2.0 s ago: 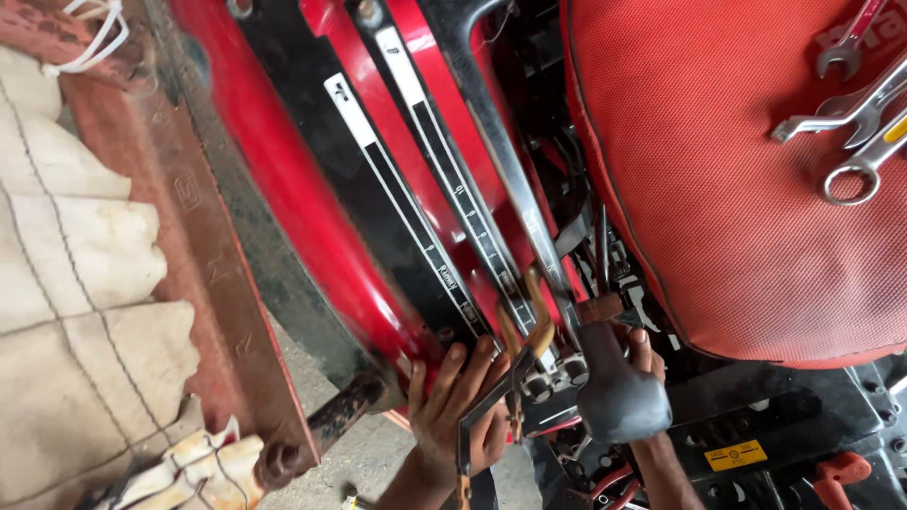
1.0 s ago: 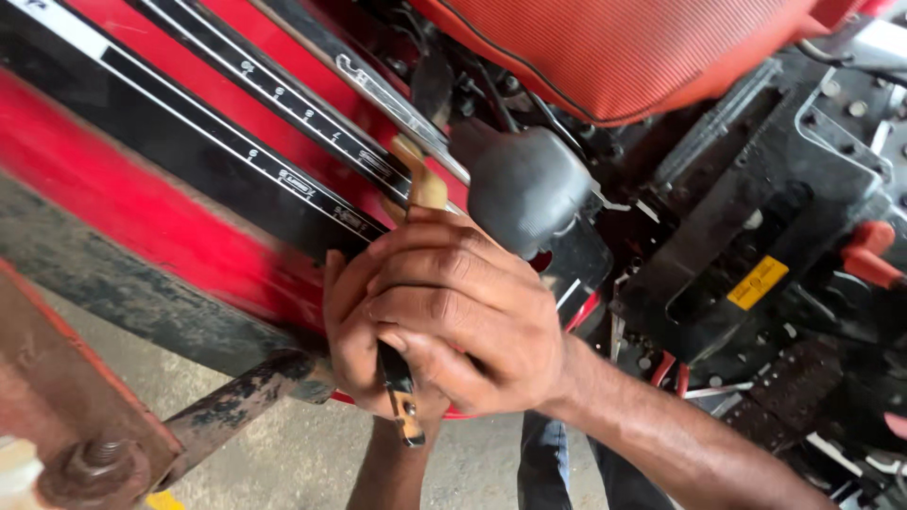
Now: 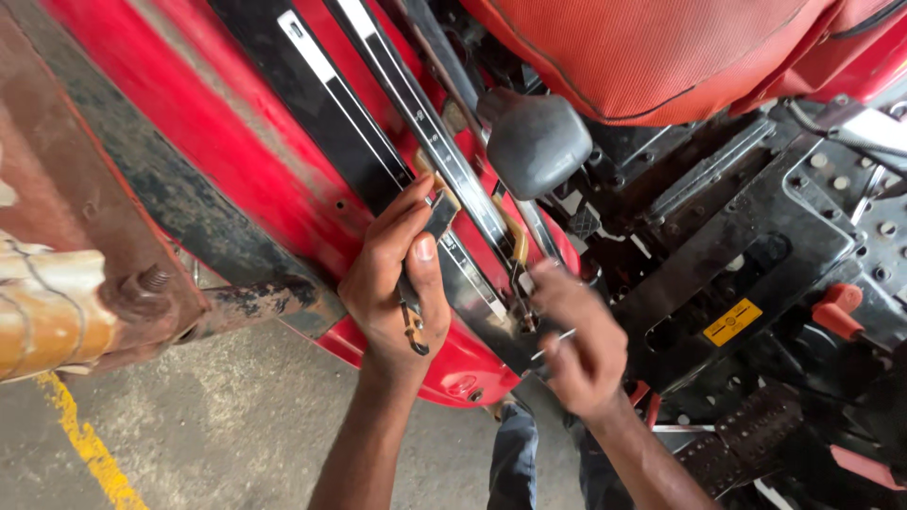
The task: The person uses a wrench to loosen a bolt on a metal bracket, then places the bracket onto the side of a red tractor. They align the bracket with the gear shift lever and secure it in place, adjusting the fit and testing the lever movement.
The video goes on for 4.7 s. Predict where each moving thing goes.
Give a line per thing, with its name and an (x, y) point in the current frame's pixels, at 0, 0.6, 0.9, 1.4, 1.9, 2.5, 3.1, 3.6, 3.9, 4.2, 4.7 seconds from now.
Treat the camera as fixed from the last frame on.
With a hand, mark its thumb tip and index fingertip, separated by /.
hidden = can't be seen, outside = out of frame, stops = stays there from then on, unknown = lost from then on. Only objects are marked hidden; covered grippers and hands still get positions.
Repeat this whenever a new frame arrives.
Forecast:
black slotted metal lever guide plate: (432, 170) (438, 152) (421, 130) (423, 114) (391, 99) (374, 71) (384, 82) (385, 95) (393, 110) (385, 106) (381, 106)
wide bent black lever with yellow base: (432, 234) (426, 222) (420, 219) (412, 208) (389, 209) (398, 212) (392, 224) stops
narrow bent lever with yellow base: (520, 269) (475, 211) stops
left hand: (422, 235)/(420, 208) (448, 229)/(413, 186) (454, 231)/(391, 172) (447, 267)/(388, 208) (433, 283)/(358, 213) (429, 235)/(374, 186) (314, 166)/(308, 102) (343, 79)/outside (336, 134)/(326, 36) (330, 139)/(316, 31) (325, 136)/(310, 26)
right hand: (552, 331)/(550, 296) (623, 268)/(591, 261) (628, 262)/(593, 255) (637, 258)/(598, 250) (630, 225)/(601, 210) (581, 223)/(575, 202) (516, 181)/(527, 187) (527, 175)/(526, 186) (527, 191)/(535, 200) (518, 178)/(540, 201) (530, 179)/(536, 194)

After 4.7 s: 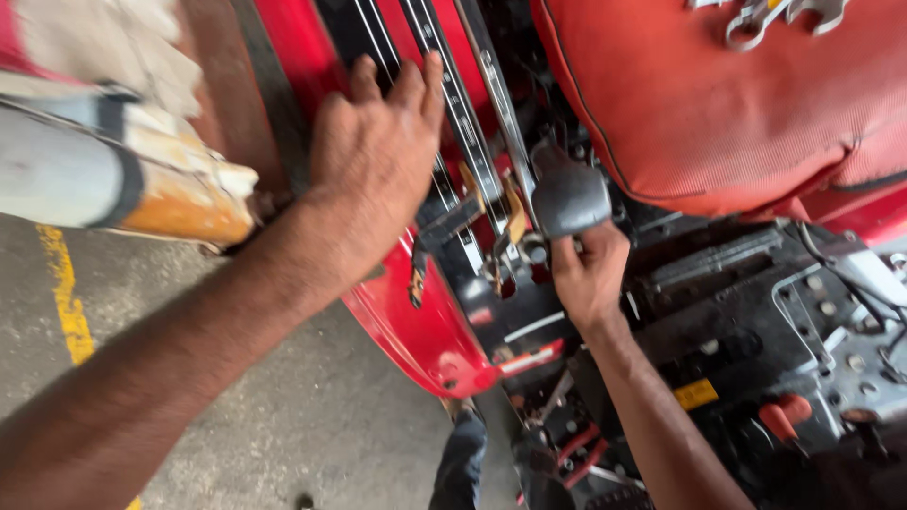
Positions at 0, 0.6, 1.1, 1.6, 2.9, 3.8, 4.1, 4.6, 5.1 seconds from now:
black slotted metal lever guide plate: (462, 127) (476, 186) (469, 154) (466, 146) (474, 166) (469, 167) (473, 143) (460, 123) (470, 132)
left hand: (410, 136)/(431, 51) (431, 190)/(421, 112) (414, 209)/(425, 118) (392, 191)/(419, 112) (401, 200)/(422, 115) (393, 203)/(440, 145) (392, 189)/(449, 141) (385, 221)/(443, 137) (418, 205)/(441, 155)
right hand: (560, 222)/(560, 236) (602, 254)/(577, 269) (598, 263)/(578, 266) (597, 255)/(574, 261) (595, 258)/(566, 249) (580, 267)/(569, 251) (567, 282)/(589, 250) (406, 334)/(441, 227) (440, 306)/(450, 234)

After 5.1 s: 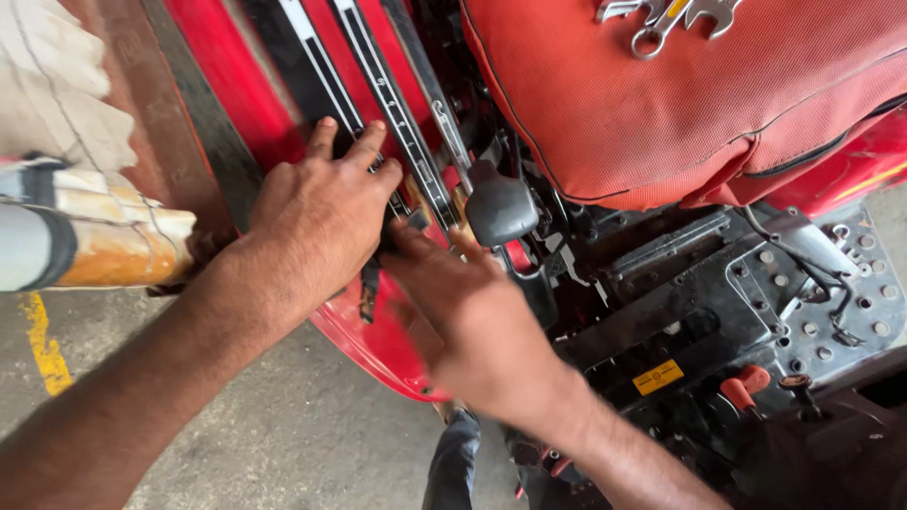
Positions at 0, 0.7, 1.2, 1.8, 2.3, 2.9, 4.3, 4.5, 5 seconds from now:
black slotted metal lever guide plate: (411, 149) (366, 106) (366, 106) (366, 106) (366, 106) (424, 188) (400, 115) (407, 133) (421, 178)
wide bent black lever with yellow base: (380, 255) (373, 226) (337, 217) (311, 191) (341, 198) (369, 208) stops
left hand: (368, 222)/(386, 173) (98, 236)/(72, 154) (197, 165)/(212, 133) (180, 157)/(201, 129) (206, 346)/(207, 305) (470, 375)/(474, 384) (438, 245)/(390, 186) (441, 255)/(398, 191) (429, 290)/(432, 257)
right hand: (389, 318)/(394, 249) (395, 177)/(372, 147) (347, 186)/(329, 192) (301, 169)/(289, 175) (342, 155)/(324, 158) (525, 295)/(531, 285) (478, 202)/(481, 197) (513, 233)/(508, 229) (525, 279)/(543, 250)

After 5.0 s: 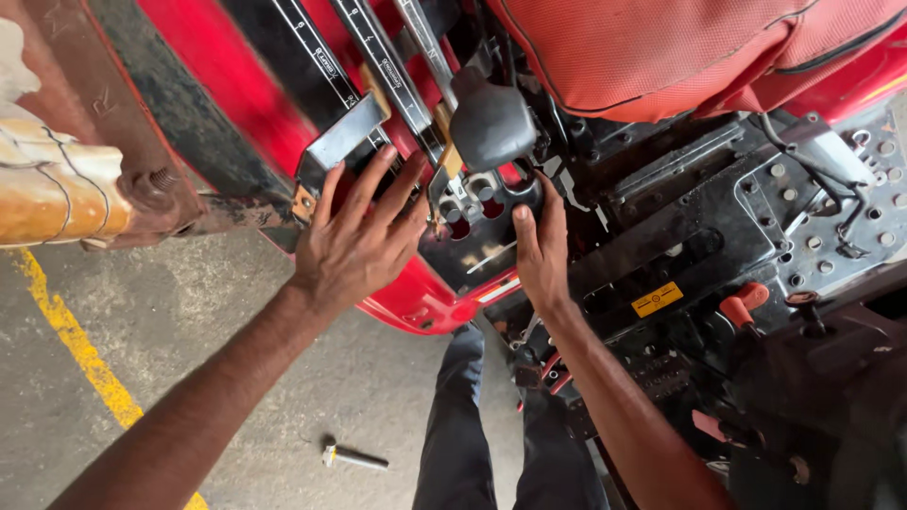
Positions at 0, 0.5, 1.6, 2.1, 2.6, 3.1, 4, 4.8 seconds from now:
black slotted metal lever guide plate: (404, 99) (378, 73) (477, 197) (453, 141) (453, 144) (452, 145) (458, 170) (459, 169)
left hand: (419, 223)/(420, 187) (439, 259)/(443, 195) (439, 250)/(433, 194) (445, 252)/(447, 192) (441, 243)/(446, 190) (437, 232)/(444, 187) (440, 237)/(444, 190) (441, 266)/(440, 194)
right hand: (520, 206)/(539, 173) (518, 200)/(554, 165) (557, 324)/(563, 309) (545, 323)/(562, 319) (496, 300)/(498, 286) (504, 289)/(507, 276) (583, 183)/(572, 183) (577, 194)/(578, 194)

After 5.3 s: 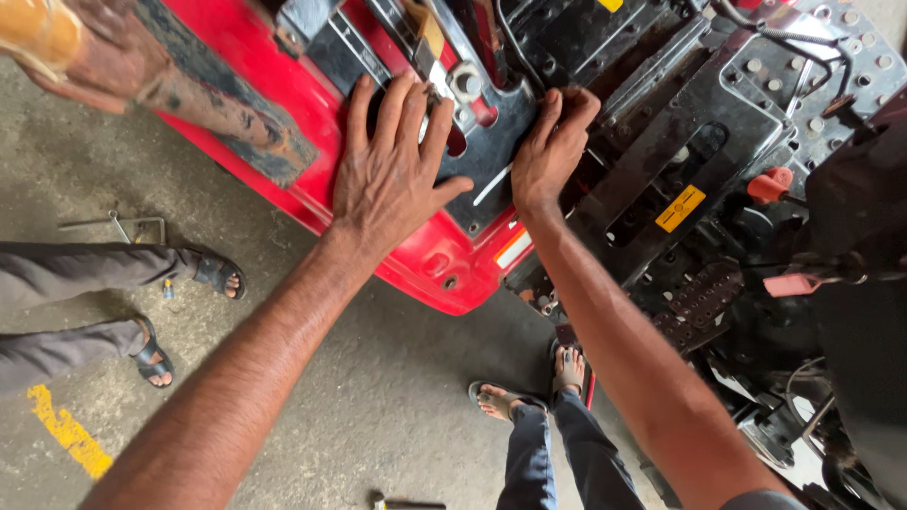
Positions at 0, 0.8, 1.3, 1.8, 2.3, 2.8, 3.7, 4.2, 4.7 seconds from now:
black slotted metal lever guide plate: (439, 96) (450, 112) (452, 111) (452, 113) (450, 108) (452, 108) (445, 102) (448, 102) (444, 95)
right hand: (562, 73)/(571, 77) (479, 238)/(483, 223) (480, 240)/(482, 230) (475, 239)/(485, 232) (476, 240)/(483, 226) (474, 237)/(490, 237) (474, 227)/(494, 235) (473, 232)/(491, 235) (470, 230)/(486, 235)

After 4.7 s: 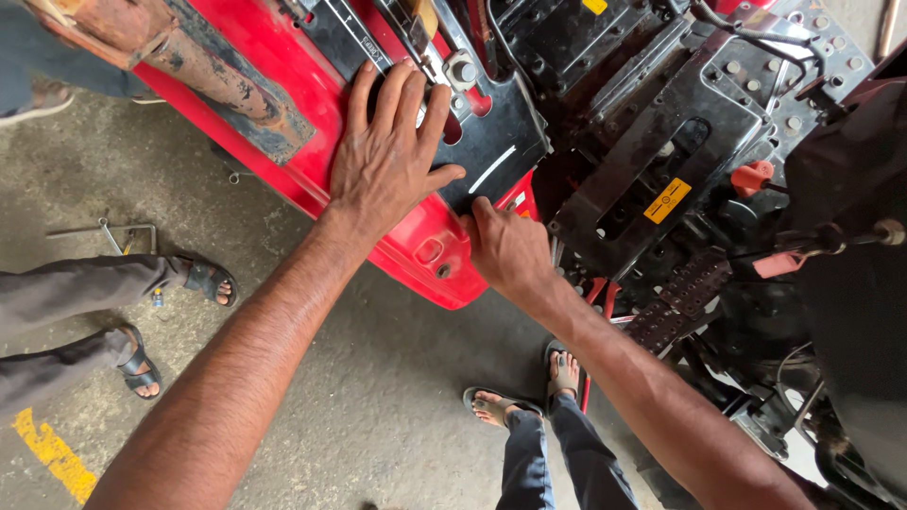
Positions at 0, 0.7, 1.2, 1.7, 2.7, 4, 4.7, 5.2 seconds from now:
black slotted metal lever guide plate: (439, 82) (438, 79) (434, 69) (446, 94) (386, 40) (327, 56) (333, 59) (336, 48)
small metal bolt: hidden hidden hidden hidden (521, 92) (530, 146) hidden hidden
left hand: (458, 174)/(439, 84) (458, 175)/(438, 83) (459, 175)/(436, 92) (459, 173)/(435, 92) (439, 155)/(432, 107) (520, 149)/(527, 100) (524, 142)/(525, 101) (534, 141)/(542, 114)
right hand: (465, 219)/(481, 224) (462, 205)/(471, 222) (498, 215)/(498, 236) (574, 270)/(572, 261) (538, 86)/(527, 86) (538, 132)/(530, 131) (526, 126)/(520, 128) (541, 136)/(529, 136)

